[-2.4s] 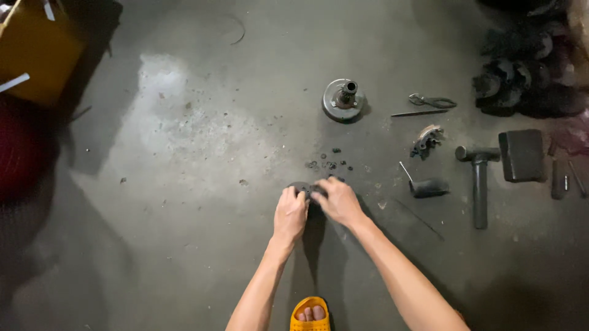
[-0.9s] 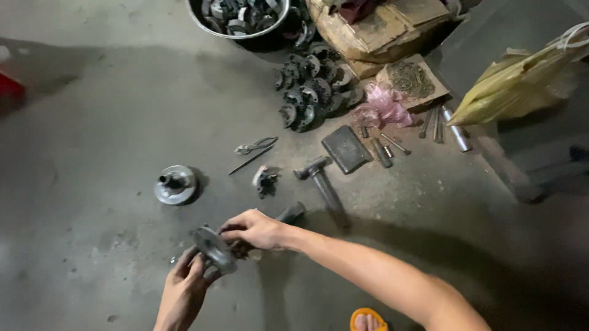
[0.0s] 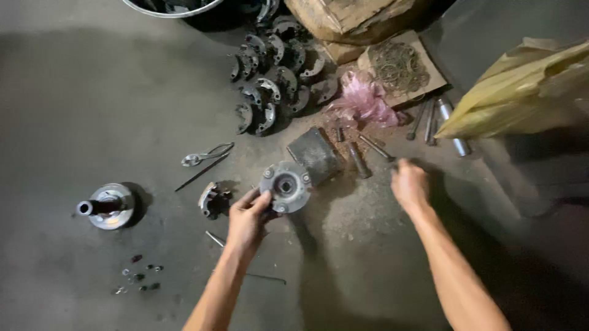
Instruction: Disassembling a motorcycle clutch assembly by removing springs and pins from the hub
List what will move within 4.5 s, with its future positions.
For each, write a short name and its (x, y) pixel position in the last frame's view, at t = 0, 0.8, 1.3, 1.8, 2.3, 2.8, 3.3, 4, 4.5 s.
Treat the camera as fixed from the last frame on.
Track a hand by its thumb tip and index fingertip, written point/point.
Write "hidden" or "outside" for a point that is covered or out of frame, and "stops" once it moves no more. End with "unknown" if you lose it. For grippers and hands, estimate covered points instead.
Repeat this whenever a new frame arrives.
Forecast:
round clutch hub plate: (285, 187) (313, 198) (325, 167) (317, 170) (324, 177) (323, 168) (322, 171) stops
metal hammer: (302, 230) (302, 230) (302, 230) (359, 239) (350, 168) (352, 169) (337, 169) (353, 126) (371, 172)
short metal sleeve: (394, 167) (335, 193) (298, 166) (292, 174) (302, 174) (303, 169) (299, 176) (300, 175) (298, 179)
left hand: (270, 194)/(268, 188) (301, 199)/(300, 197) (318, 170)/(310, 167) (309, 175)/(302, 179) (314, 177)/(307, 181) (314, 173)/(309, 177) (312, 173)/(309, 179) stops
right hand: (390, 172)/(395, 168) (335, 199)/(334, 185) (312, 205)/(323, 199) (353, 252)/(352, 247) (358, 173)/(362, 181) (352, 177)/(358, 168) (343, 175)/(352, 166) (350, 145)/(355, 152) (360, 190)/(370, 182)

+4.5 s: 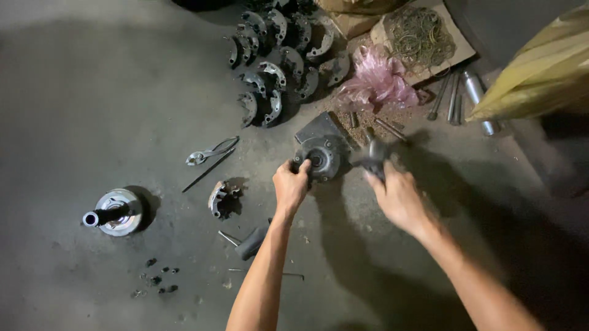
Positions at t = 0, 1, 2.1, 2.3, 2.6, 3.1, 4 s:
round clutch hub plate: (318, 159) (333, 158) (178, 293) (156, 301) (171, 293) (174, 284) (172, 281)
metal hammer: (374, 160) (378, 200) stops
short metal sleeve: (294, 166) hidden (308, 114) stops
curved clutch shoe: (218, 196) (218, 196) (218, 196) (218, 196) (228, 172) (186, 318) (160, 318)
left hand: (308, 163)/(305, 171) (313, 163)/(316, 166) (153, 312)/(152, 296) (134, 319)/(128, 308) (171, 305)/(151, 298) (170, 296)/(158, 288) (175, 290)/(159, 290)
right hand: (362, 179)/(372, 170) (344, 162)/(341, 142) (221, 253)/(224, 248) (225, 191)/(245, 175) (244, 161)/(265, 142) (220, 292)/(215, 285) (195, 303)/(183, 287)

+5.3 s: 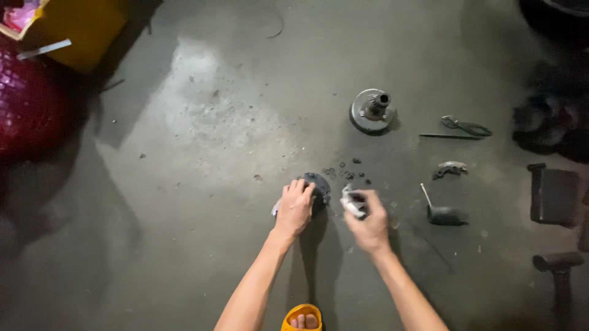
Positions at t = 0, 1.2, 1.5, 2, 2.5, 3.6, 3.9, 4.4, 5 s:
metal pliers: (465, 126) (465, 126) (465, 126) (465, 126) (468, 110) (352, 172) (361, 170) (357, 178) (368, 180)
curved clutch shoe: (352, 204) (333, 212) (331, 208) (337, 207) (325, 197) (314, 190) (315, 186) (323, 192) (321, 192)
left hand: (315, 200)/(313, 187) (318, 199)/(316, 186) (315, 201)/(313, 188) (324, 194)/(330, 194) (319, 182)/(323, 187) (316, 186)/(320, 185) (316, 187)/(319, 188) (323, 192)/(325, 194) (325, 194)/(326, 193)
right hand: (351, 209)/(356, 190) (332, 223)/(335, 210) (326, 220)/(329, 200) (410, 154)/(410, 144) (465, 120)/(471, 110) (346, 178)/(348, 173) (351, 179)/(353, 176) (355, 185)/(357, 182) (371, 188)/(373, 186)

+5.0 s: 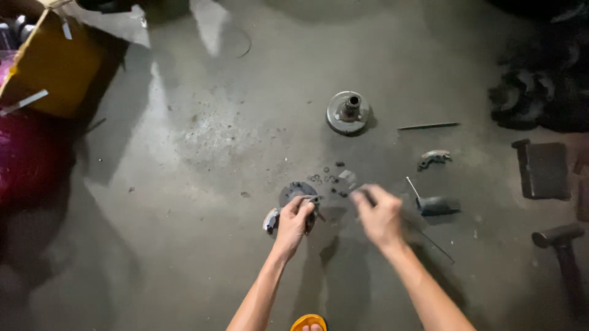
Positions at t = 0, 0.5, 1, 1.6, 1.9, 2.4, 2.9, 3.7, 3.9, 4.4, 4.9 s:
round clutch hub plate: (297, 196) (297, 196) (303, 194) (315, 204) (305, 199) (300, 202) (310, 202) (314, 209) stops
metal pliers: (354, 187) (404, 156) stops
curved clutch shoe: (271, 221) (271, 221) (267, 220) (298, 177) (291, 175) (291, 184) stops
curved clutch shoe: (310, 202) (318, 211) (320, 214) (307, 214) (300, 215) (289, 216) hidden hidden hidden hidden hidden
curved clutch shoe: (434, 157) (434, 157) (434, 157) (441, 163) (399, 180) (315, 226) (324, 213) (337, 219) stops
left hand: (314, 205)/(315, 203) (321, 208)/(315, 205) (307, 203)/(298, 195) (312, 217)/(318, 200) (325, 216)/(323, 201) (312, 223)/(309, 219) (310, 209)/(304, 198) (317, 218)/(311, 205) stops
right hand: (358, 194)/(361, 191) (321, 222)/(320, 202) (321, 227)/(318, 203) (446, 171)/(449, 152) (399, 177)/(399, 177) (316, 234)/(314, 215) (328, 218)/(324, 202) (327, 196)/(326, 192) (323, 203)/(324, 202) (322, 197)/(324, 197) (322, 199)/(326, 194)

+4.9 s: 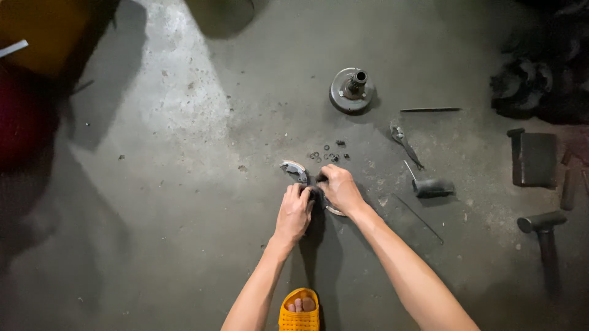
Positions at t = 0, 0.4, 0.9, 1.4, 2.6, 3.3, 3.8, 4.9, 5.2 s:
curved clutch shoe: (334, 210) (334, 210) (334, 210) (334, 210) (341, 216) (335, 210) hidden (337, 189) (329, 184)
left hand: (314, 204)/(311, 191) (314, 205)/(311, 192) (314, 205)/(311, 193) (315, 205)/(312, 193) (315, 210)/(307, 180) stops
right hand: (319, 187)/(324, 183) (321, 192)/(324, 191) (322, 192)/(324, 190) (336, 164)/(346, 155) (339, 187)/(340, 181) (332, 194)/(333, 190) (329, 197)/(331, 196) (343, 189)/(343, 182) (331, 191)/(328, 183)

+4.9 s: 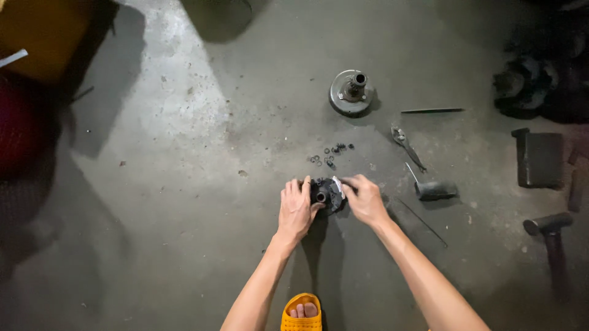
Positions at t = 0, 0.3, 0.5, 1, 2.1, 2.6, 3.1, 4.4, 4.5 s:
round clutch hub plate: (323, 197) (318, 196) (321, 195) (330, 204) (332, 200) (329, 197) (326, 199) (332, 231) (332, 227)
curved clutch shoe: (337, 188) (329, 185) (321, 179) (326, 187) (325, 183) (319, 182) hidden hidden hidden
left hand: (321, 207)/(308, 178) (320, 207)/(309, 179) (323, 208)/(301, 193) (323, 230)/(322, 186) (329, 224)/(323, 183) (328, 224)/(319, 182) (331, 226)/(318, 177) (344, 275)/(323, 193) (345, 268)/(318, 191)
right hand: (344, 188)/(344, 181) (332, 191)/(328, 182) (340, 179)/(337, 173) (353, 155)/(355, 151) (361, 210)/(361, 176) (345, 186)/(345, 181) (343, 185)/(344, 183) (338, 272)/(324, 194) (339, 265)/(322, 194)

